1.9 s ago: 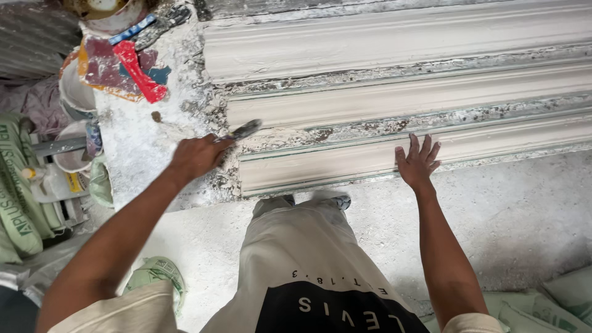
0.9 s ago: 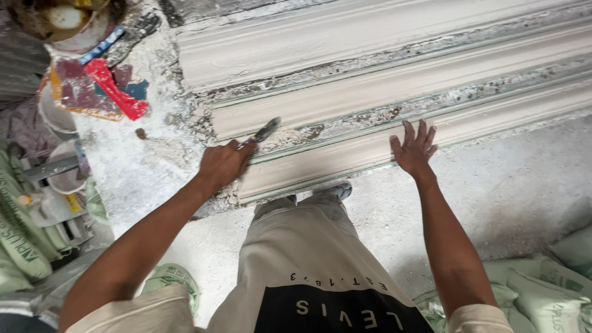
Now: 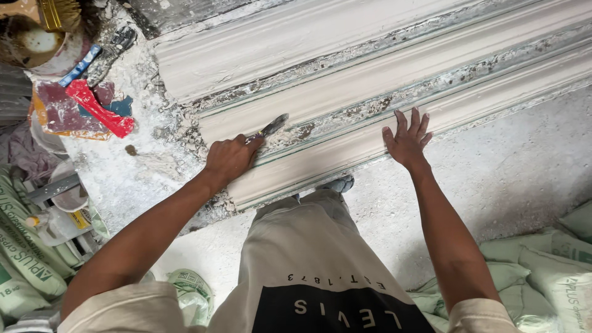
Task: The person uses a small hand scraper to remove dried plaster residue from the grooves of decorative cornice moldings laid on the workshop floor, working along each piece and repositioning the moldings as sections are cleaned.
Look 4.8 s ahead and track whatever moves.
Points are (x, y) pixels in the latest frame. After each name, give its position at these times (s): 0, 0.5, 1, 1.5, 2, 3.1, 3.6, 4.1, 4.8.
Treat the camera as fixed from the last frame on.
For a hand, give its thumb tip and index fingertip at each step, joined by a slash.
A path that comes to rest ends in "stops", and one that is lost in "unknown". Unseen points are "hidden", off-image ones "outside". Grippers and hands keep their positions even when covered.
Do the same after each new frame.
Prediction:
small metal hand scraper: (265, 132) (257, 136) (266, 134) (280, 127) (280, 127) (287, 122) (321, 114) (315, 122) (388, 93)
left hand: (251, 155)/(257, 143) (252, 159)/(259, 144) (256, 155)/(264, 141) (261, 152)/(266, 138) (269, 147)/(275, 138) (283, 138)/(289, 123) (321, 137)/(321, 117) (312, 147)/(313, 126) (385, 111)/(387, 100)
right hand: (382, 130)/(398, 111) (382, 131)/(398, 112) (381, 130)/(395, 112) (380, 130)/(394, 112) (378, 130)/(393, 110) (424, 123)/(439, 103) (456, 78)/(470, 60) (459, 82)/(472, 63) (461, 83)/(473, 63)

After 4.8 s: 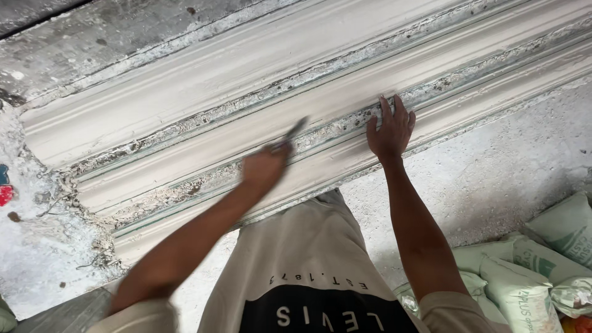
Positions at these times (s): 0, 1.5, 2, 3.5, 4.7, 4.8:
small metal hand scraper: (288, 137) (371, 98) (444, 73) (426, 75) (446, 64) (449, 64)
left hand: (285, 156)/(289, 144) (364, 117)/(372, 106) (437, 87)/(440, 83) (425, 91)/(425, 79) (445, 79)/(445, 70) (448, 78)/(449, 68)
right hand: (374, 118)/(383, 98) (457, 76)/(472, 55) (461, 72)/(483, 51) (553, 33)/(573, 10) outside outside

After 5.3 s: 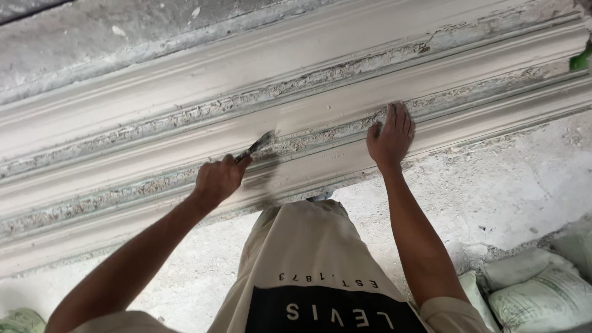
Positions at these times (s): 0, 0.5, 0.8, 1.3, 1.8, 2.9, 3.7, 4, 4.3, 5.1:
small metal hand scraper: (252, 150) (276, 145) (327, 129) (338, 124) (355, 122) (386, 115) (388, 135) (353, 164) (299, 188) (213, 231)
left hand: (247, 165)/(254, 155) (267, 162)/(275, 151) (308, 149)/(316, 139) (322, 140)/(328, 132) (346, 139)/(353, 128) (378, 129)/(380, 123) (380, 155)/(388, 136) (354, 181)/(342, 162) (308, 196)/(288, 189) (220, 239)/(219, 227)
right hand: (376, 123)/(392, 102) (377, 123)/(392, 102) (377, 121)/(393, 100) (381, 123)/(398, 101) (460, 99)/(476, 78) (456, 99)/(472, 80) (462, 98)/(473, 81) (457, 101)/(458, 89) (374, 130)/(368, 122) (217, 220)/(219, 215)

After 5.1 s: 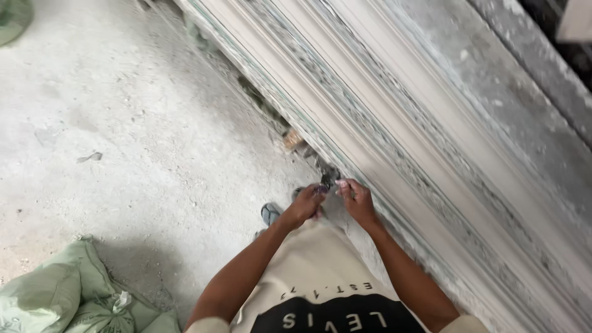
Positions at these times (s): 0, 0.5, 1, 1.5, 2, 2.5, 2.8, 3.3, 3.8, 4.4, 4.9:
small metal hand scraper: (326, 183) (240, 122) (215, 28) outside outside outside outside outside outside outside outside
left hand: (326, 193)/(328, 186) (241, 122)/(243, 123) (210, 27)/(217, 35) outside outside outside outside outside outside outside outside
right hand: (342, 183)/(338, 181) (263, 125)/(270, 132) (220, 50)/(225, 31) outside outside outside outside outside outside outside (280, 54)/(298, 57)

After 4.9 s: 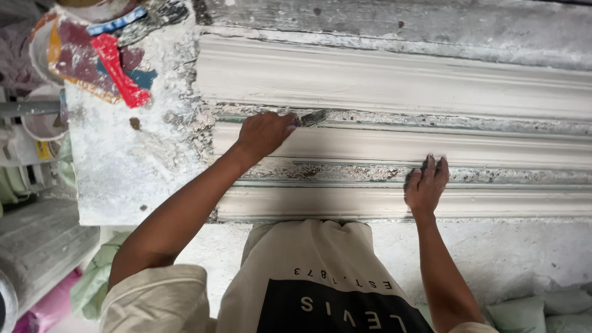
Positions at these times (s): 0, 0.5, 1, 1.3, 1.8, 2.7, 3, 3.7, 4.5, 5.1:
small metal hand scraper: (302, 121) (277, 126) (288, 130) (255, 126) (264, 126) (342, 133) (284, 123) (364, 127) (359, 120) (367, 122)
left hand: (292, 129)/(293, 121) (246, 132)/(267, 127) (244, 134)/(275, 130) (231, 130)/(263, 127) (240, 131)/(268, 127) (329, 141)/(342, 133) (278, 132)/(286, 122) (347, 131)/(348, 126) (348, 125)/(353, 123) (354, 125)/(365, 121)
right hand: (417, 170)/(430, 155) (413, 170)/(429, 156) (411, 171)/(428, 157) (410, 171)/(428, 157) (409, 171)/(427, 157) (408, 170)/(426, 155) (406, 173)/(425, 158) (429, 176)/(444, 161) (424, 175)/(442, 159) (416, 174)/(432, 160)

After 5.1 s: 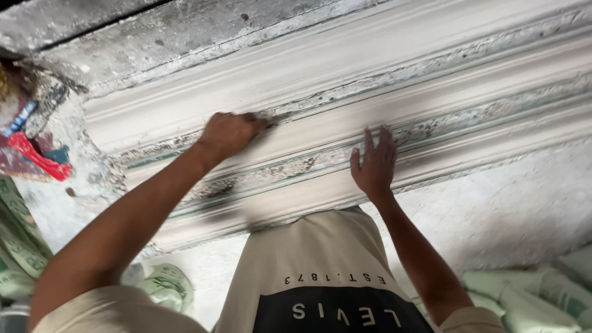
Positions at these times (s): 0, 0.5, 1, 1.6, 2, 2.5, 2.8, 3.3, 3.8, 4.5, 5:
small metal hand scraper: (269, 120) (255, 122) (305, 113) (325, 103) (302, 122) (307, 120) (411, 85) (352, 95) (352, 100) (387, 87) (538, 48)
left hand: (254, 129)/(268, 119) (250, 131)/(258, 120) (287, 125)/(297, 114) (312, 114)/(322, 107) (289, 137)/(306, 123) (290, 136)/(308, 120) (403, 94)/(405, 90) (348, 109)/(341, 101) (328, 115)/(343, 101) (360, 101)/(382, 85) (537, 53)/(529, 46)
right hand: (357, 150)/(369, 130) (415, 126)/(428, 106) (417, 128)/(431, 107) (418, 129)/(431, 107) (416, 128)/(431, 107) (410, 130)/(428, 107) (413, 128)/(427, 106) (404, 128)/(420, 108) (515, 99)/(531, 80) (520, 101)/(538, 78) (521, 101)/(540, 77)

